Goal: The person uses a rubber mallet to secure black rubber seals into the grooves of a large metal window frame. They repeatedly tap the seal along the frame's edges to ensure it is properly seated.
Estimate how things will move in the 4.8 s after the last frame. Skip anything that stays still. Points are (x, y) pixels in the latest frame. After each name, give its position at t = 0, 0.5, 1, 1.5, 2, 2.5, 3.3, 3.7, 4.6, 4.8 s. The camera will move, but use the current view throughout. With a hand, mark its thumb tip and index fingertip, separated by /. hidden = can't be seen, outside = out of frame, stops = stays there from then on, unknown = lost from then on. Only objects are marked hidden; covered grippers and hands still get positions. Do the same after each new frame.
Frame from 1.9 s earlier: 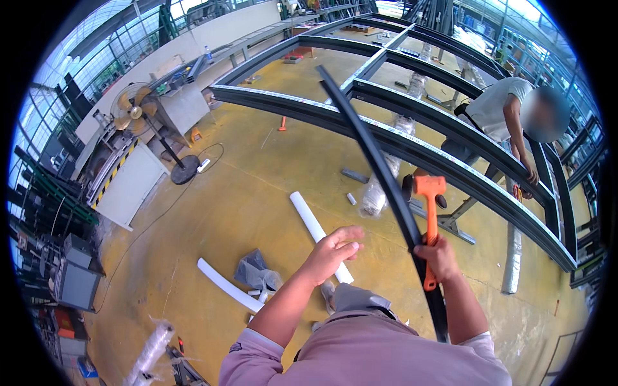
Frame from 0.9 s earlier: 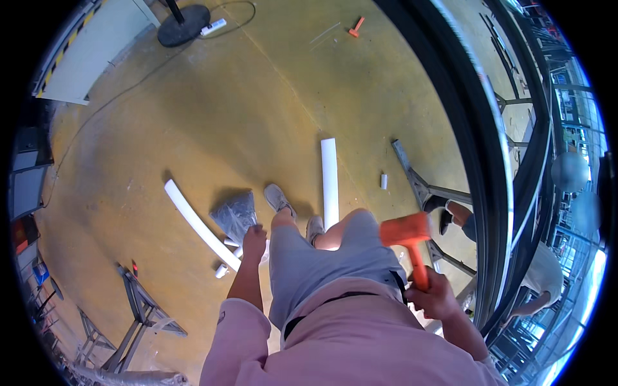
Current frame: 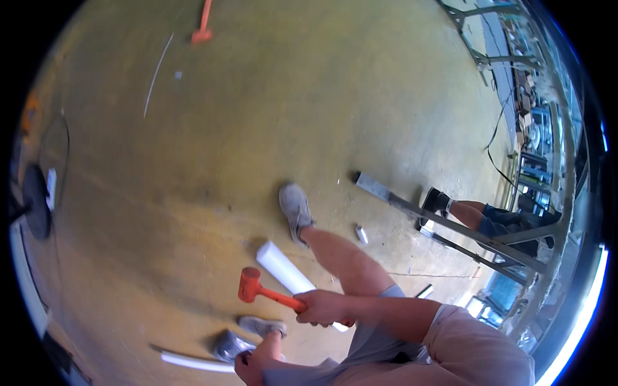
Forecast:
orange rubber mallet: (270, 293) (386, 161) hidden hidden hidden hidden (505, 355) (491, 378) outside outside
long black seal strip: hidden (531, 333) (531, 333) (517, 351) (534, 380) (588, 195) (535, 207) (535, 268) (530, 289) (530, 289)
left hand: (249, 357)/(249, 354) (254, 116)/(257, 115) (596, 157)/(592, 157) (546, 320)/(548, 316) (584, 299)/(581, 292) unknown
right hand: (297, 321)/(301, 316) (377, 168)/(369, 182) unknown

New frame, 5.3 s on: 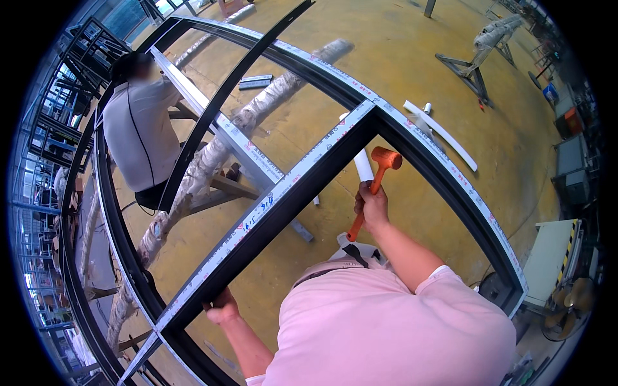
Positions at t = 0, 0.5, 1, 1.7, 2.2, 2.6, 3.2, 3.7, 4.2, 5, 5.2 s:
orange rubber mallet: (377, 181) (371, 173) (230, 308) (240, 321) (371, 196) (367, 175) (369, 174) (271, 278) (191, 325) (194, 324) (212, 328)
long black seal strip: (277, 221) (271, 228) (203, 298) (226, 263) (267, 223) (270, 216) (279, 216) (236, 256) (223, 261) (219, 265) (220, 265)
left hand: (202, 297)/(200, 283) (200, 303)/(199, 281) (192, 306)/(180, 294) (199, 283)/(193, 273) (201, 282)/(199, 266) (199, 282)/(197, 269) (197, 287)/(194, 270) (203, 283)/(195, 270) (197, 277)/(194, 267) (203, 279)/(197, 269) (205, 279)/(199, 269)
right hand: (363, 184)/(363, 188) (360, 182)/(362, 182) (242, 303)/(228, 294) (255, 319)/(244, 307) (365, 191)/(366, 200) (361, 176)/(362, 182) (361, 173)/(366, 177) (298, 289)/(283, 281) (199, 317)/(195, 320) (208, 321)/(198, 318) (221, 323)/(213, 323)

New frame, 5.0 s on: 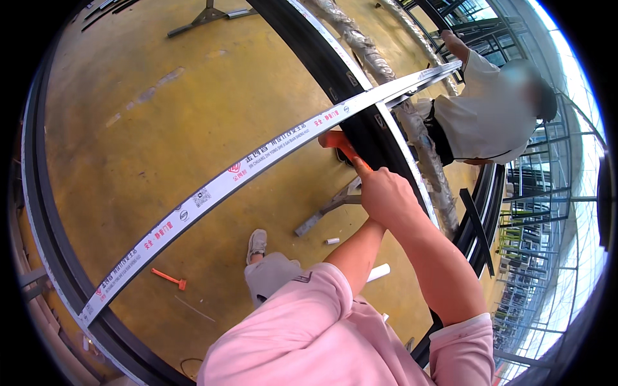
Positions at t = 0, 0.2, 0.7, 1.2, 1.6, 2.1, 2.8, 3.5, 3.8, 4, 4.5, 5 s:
orange rubber mallet: (348, 152) (334, 178) (329, 187) (393, 168) (387, 164) (358, 200) (407, 266) (426, 314) (425, 335) (429, 338) (423, 313) (421, 289)
long black seal strip: (399, 214) (398, 214) (422, 254) (424, 223) (426, 219) (423, 211) (397, 214) (373, 231) (371, 241) (373, 241) (367, 240) (363, 227)
left hand: (377, 178)/(388, 176) (376, 180)/(388, 177) (380, 180)/(393, 177) (402, 195)/(406, 175) (392, 183)/(407, 177) (387, 177)/(400, 172) (358, 148)/(355, 150) (394, 230)/(389, 221) (408, 268)/(407, 265) (405, 263)/(404, 259) (359, 187)/(359, 183) (358, 184)/(358, 181)
right hand: (366, 191)/(356, 165) (361, 210)/(344, 184) (379, 210)/(348, 190) (439, 153)/(408, 148) (428, 154)/(409, 145) (399, 196)/(392, 175) (429, 282)/(433, 270) (432, 332)/(438, 329) (435, 347)/(440, 345) (440, 346)/(440, 346) (420, 326)/(422, 325) (420, 304)/(418, 301)

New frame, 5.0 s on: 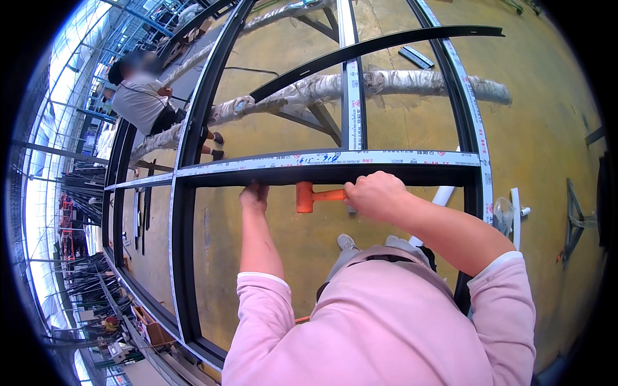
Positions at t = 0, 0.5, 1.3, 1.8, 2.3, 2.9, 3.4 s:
orange rubber mallet: (323, 196) (334, 230) (375, 278) (188, 377) (175, 341) (211, 298) (226, 309)
long black seal strip: (319, 178) (427, 135) stops
long black seal strip: (372, 45) (385, 45) (518, 66) (286, 367) (268, 381) (317, 358) (319, 358)
left hand: (252, 179)/(256, 175) (290, 85)/(284, 75) (439, 90)/(455, 75) (292, 358)/(286, 380) (309, 380)/outside (382, 385)/(382, 384) (384, 382)/(385, 381)
right hand: (352, 205)/(360, 201) (372, 250)/(380, 235) (330, 281)/(336, 282) (185, 377)/outside (172, 349)/(181, 356) (210, 308)/(216, 310) (224, 318)/(228, 316)

